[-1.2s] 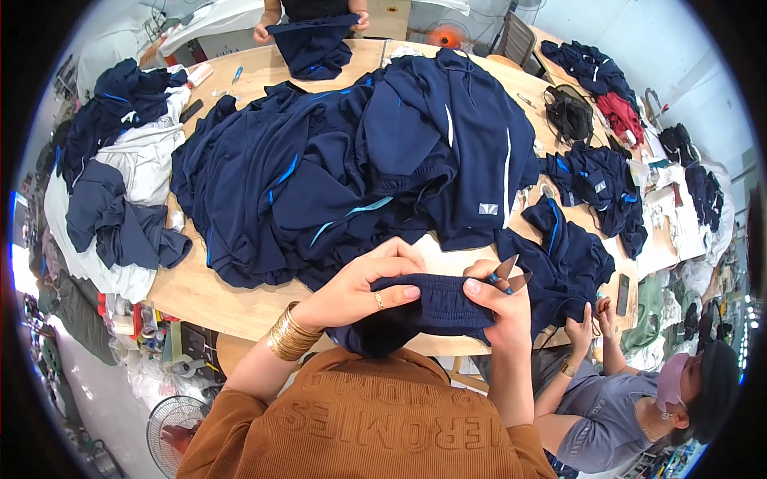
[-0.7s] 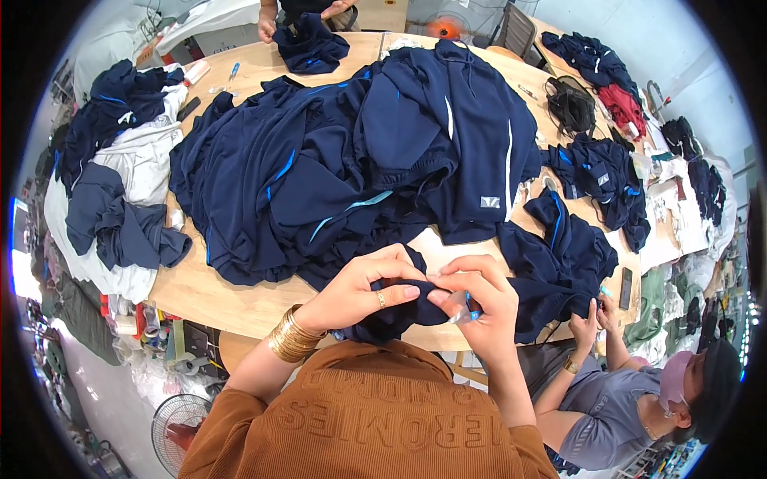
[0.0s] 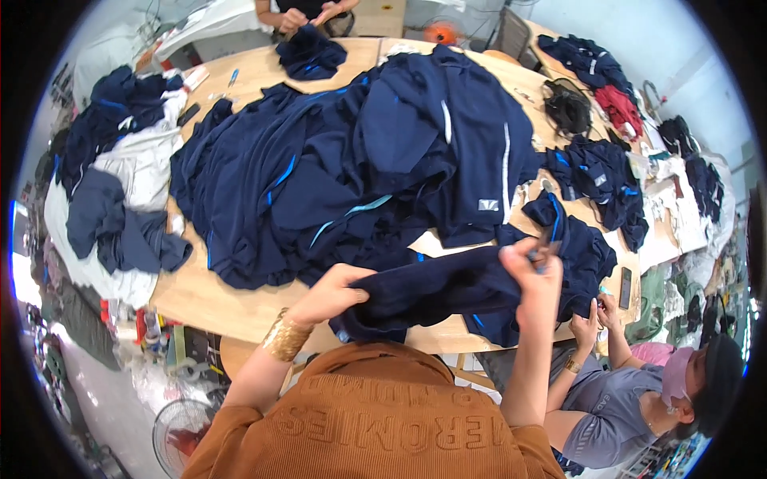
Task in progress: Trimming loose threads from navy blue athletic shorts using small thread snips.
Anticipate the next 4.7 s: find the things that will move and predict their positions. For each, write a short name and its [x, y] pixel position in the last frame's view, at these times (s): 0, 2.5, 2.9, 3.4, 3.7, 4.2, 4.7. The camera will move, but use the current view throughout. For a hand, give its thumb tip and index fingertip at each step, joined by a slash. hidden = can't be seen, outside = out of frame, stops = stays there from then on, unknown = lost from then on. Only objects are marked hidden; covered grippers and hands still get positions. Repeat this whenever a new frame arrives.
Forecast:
navy athletic shorts with blue stripe: [419, 293] hidden [470, 275] [478, 271] [478, 271] [342, 306] [339, 306]
blue-handled thread snips: [545, 249] [437, 286] stops
right hand: [495, 255]/[499, 260] [606, 286]/[621, 284] stops

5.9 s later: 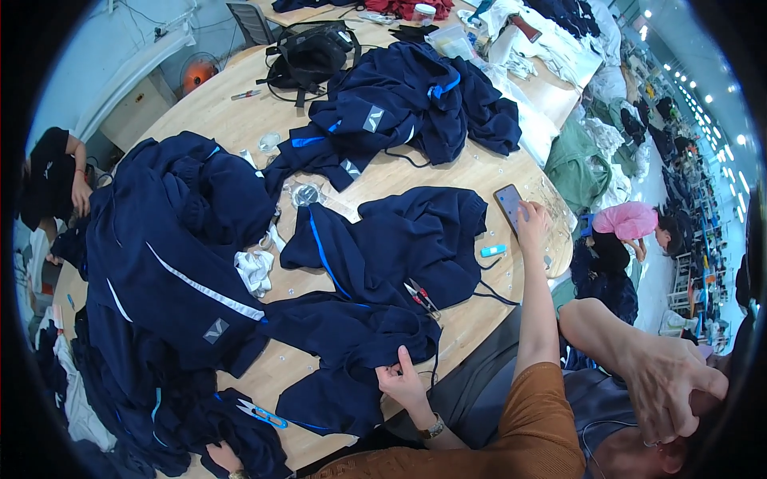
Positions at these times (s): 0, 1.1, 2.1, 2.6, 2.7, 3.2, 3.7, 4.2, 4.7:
navy athletic shorts with blue stripe: [243, 436] [244, 437] [243, 434] [209, 456] [193, 466] outside outside outside outside
blue-handled thread snips: [261, 414] [261, 414] [261, 414] [261, 414] [261, 414] [277, 402] [165, 464] outside outside
black smartphone: [513, 211] [513, 207] [484, 208] [456, 210] stops
left hand: [399, 348]/[390, 346] [400, 347]/[389, 344] [247, 423]/[236, 421] [167, 454]/[170, 441] [158, 463]/[160, 446] [142, 476]/[145, 459] outside/[134, 467] [113, 470]/[113, 463] [112, 471]/[115, 469]
right hand: [517, 211]/[521, 202] [507, 218]/[528, 196] [469, 147]/[475, 133] [255, 402]/[250, 387] [269, 404]/[264, 387] [292, 395]/[290, 386] [176, 459]/[172, 444] outside outside

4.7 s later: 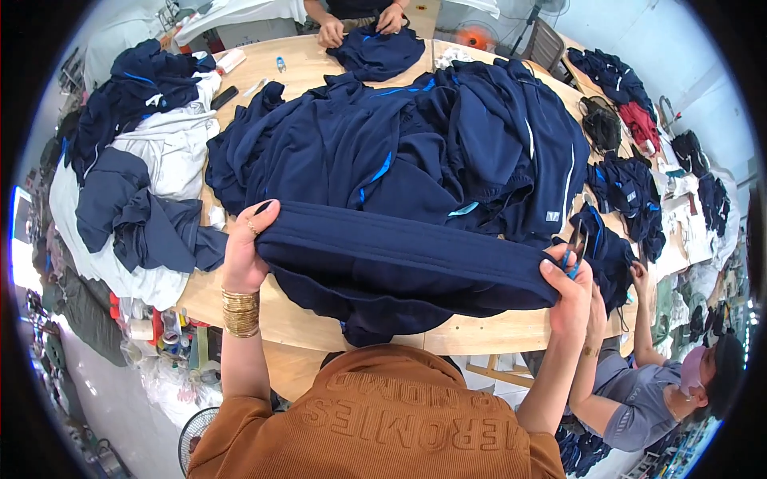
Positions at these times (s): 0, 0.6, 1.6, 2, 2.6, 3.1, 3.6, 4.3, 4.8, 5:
navy athletic shorts with blue stripe: [395, 273] [412, 249] [457, 285] [433, 250] [439, 310] [425, 290] [430, 287] [432, 289] stops
blue-handled thread snips: [574, 254] [541, 206] [588, 252] [613, 249] [530, 240] [508, 308] [468, 320] [495, 320] [485, 315] [480, 304]
left hand: [272, 201]/[284, 204] [355, 179]/[373, 179] [398, 238]/[386, 233] [315, 158]/[290, 169] [451, 301]/[464, 265] [430, 266]/[440, 262] [436, 291]/[438, 272] [438, 295]/[439, 276] [449, 294]/[449, 272] [447, 300]/[447, 276]
right hand: [542, 263]/[546, 258] [522, 208]/[517, 206] [556, 279]/[558, 263] [580, 277]/[592, 260] [495, 278]/[498, 259] [492, 293]/[478, 292] [460, 334]/[462, 327] [461, 329]/[464, 321] [454, 309]/[464, 302] [456, 309]/[462, 297]

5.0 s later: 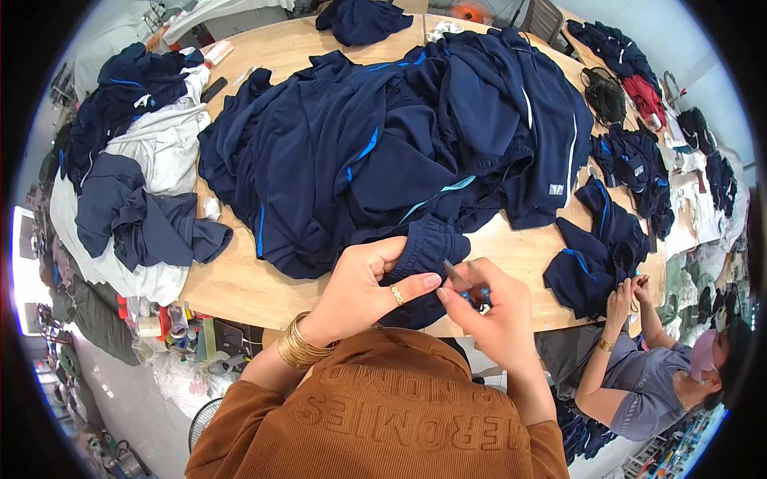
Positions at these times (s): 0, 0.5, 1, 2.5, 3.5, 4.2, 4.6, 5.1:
blue-handled thread snips: [469, 287] [494, 286] [471, 297] [501, 281] [466, 292] [485, 323] [490, 305] [500, 298]
left hand: [434, 283]/[435, 256] [437, 276]/[435, 250] [436, 270]/[415, 202] [441, 288]/[438, 277] unknown
right hand: [445, 292]/[452, 279] [463, 290]/[465, 288] [452, 289]/[455, 273] [465, 287]/[473, 274] [455, 302]/[475, 289] [443, 296]/[454, 279] [447, 288]/[459, 278] [468, 282]/[470, 276]

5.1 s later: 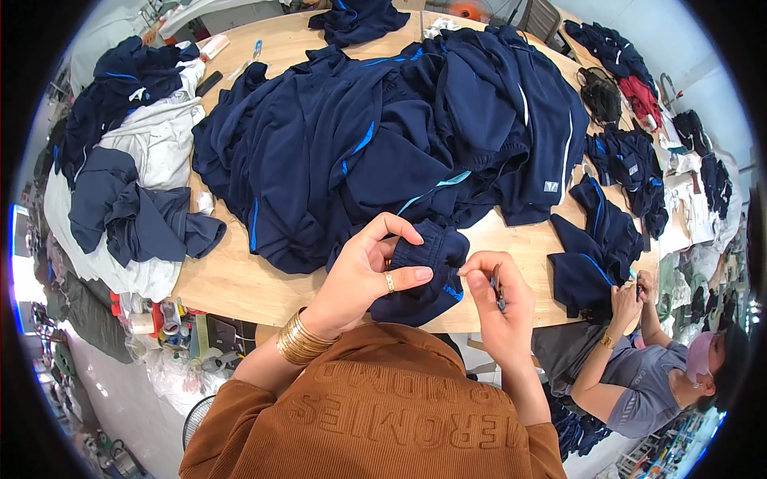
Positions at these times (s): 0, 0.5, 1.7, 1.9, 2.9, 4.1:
blue-handled thread snips: [497, 293] [497, 298] [462, 311] [462, 311] [463, 305] [496, 299]
left hand: [429, 273]/[416, 238] [429, 276]/[416, 239] [426, 280]/[424, 229] [426, 281]/[424, 228] [426, 275]/[426, 228] [430, 279]/[438, 245]
right hand: [465, 277]/[467, 270] [452, 289]/[459, 278] [444, 306]/[423, 329] [443, 307]/[423, 332] [441, 298]/[422, 317] [456, 282]/[460, 266]

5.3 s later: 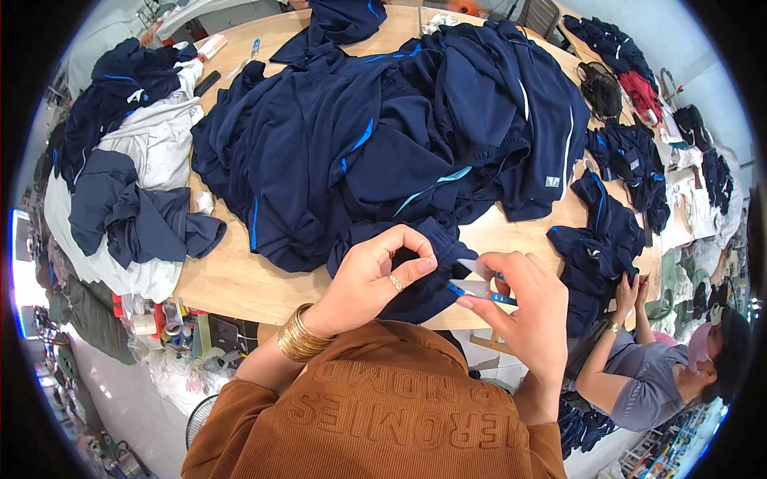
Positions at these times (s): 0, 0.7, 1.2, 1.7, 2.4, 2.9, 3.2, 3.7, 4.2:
navy athletic shorts with blue stripe: [419, 271] [420, 271] [421, 271] [420, 269] [421, 269] [416, 270] [421, 268] [371, 240] [387, 213]
blue-handled thread snips: [485, 283] [470, 280] [471, 282] [484, 274] [468, 286] [458, 287] [461, 285] [443, 256] [608, 232]
left hand: [432, 265]/[427, 260] [432, 265]/[429, 260] [436, 267]/[430, 262] [429, 272]/[425, 234] [425, 270]/[422, 227] [425, 269]/[418, 221] [427, 267]/[420, 221] [326, 216]/[317, 126] [222, 205]/[178, 113]
right hand: [466, 297]/[488, 265] [464, 289]/[479, 272] [466, 292]/[481, 276] [469, 282]/[489, 255] [459, 296]/[477, 277] [454, 297]/[471, 278] [456, 294]/[472, 277] [426, 267]/[436, 246] [582, 226]/[582, 226]

